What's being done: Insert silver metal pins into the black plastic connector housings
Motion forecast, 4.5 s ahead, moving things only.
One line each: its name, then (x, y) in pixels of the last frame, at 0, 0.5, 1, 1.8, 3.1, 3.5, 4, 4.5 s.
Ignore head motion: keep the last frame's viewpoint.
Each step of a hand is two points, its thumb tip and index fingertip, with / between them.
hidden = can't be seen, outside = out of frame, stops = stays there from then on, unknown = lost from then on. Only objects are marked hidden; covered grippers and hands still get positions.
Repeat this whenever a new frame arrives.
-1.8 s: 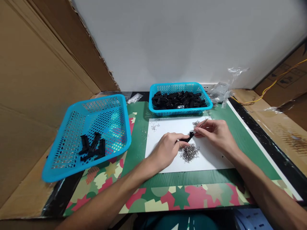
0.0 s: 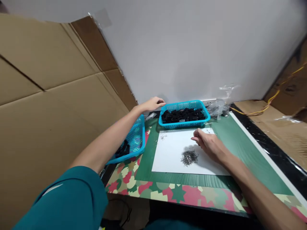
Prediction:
black plastic connector housing: hidden hidden (122, 138) (177, 132) (179, 137) (177, 132) (179, 134) (181, 135)
left hand: (165, 105)/(165, 107) (130, 142)/(125, 141) (128, 139)/(128, 137) (180, 135)/(179, 133) (184, 142)/(182, 145) (179, 137)/(184, 141) (185, 144)/(182, 134) (186, 145)/(185, 135)
right hand: (192, 137)/(196, 141) (193, 141)/(192, 141) (198, 141)/(197, 146) (193, 138)/(195, 140) (187, 143)/(186, 145) (189, 142)/(187, 143) (191, 144)/(186, 147) (190, 146)/(188, 150)

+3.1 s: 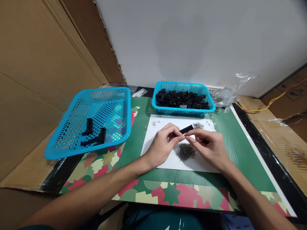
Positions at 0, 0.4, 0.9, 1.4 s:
black plastic connector housing: (185, 130) (183, 123) (187, 127) (188, 127)
left hand: (185, 136)/(182, 139) (181, 129)/(185, 133) (188, 139)/(185, 124) (187, 140)/(187, 126)

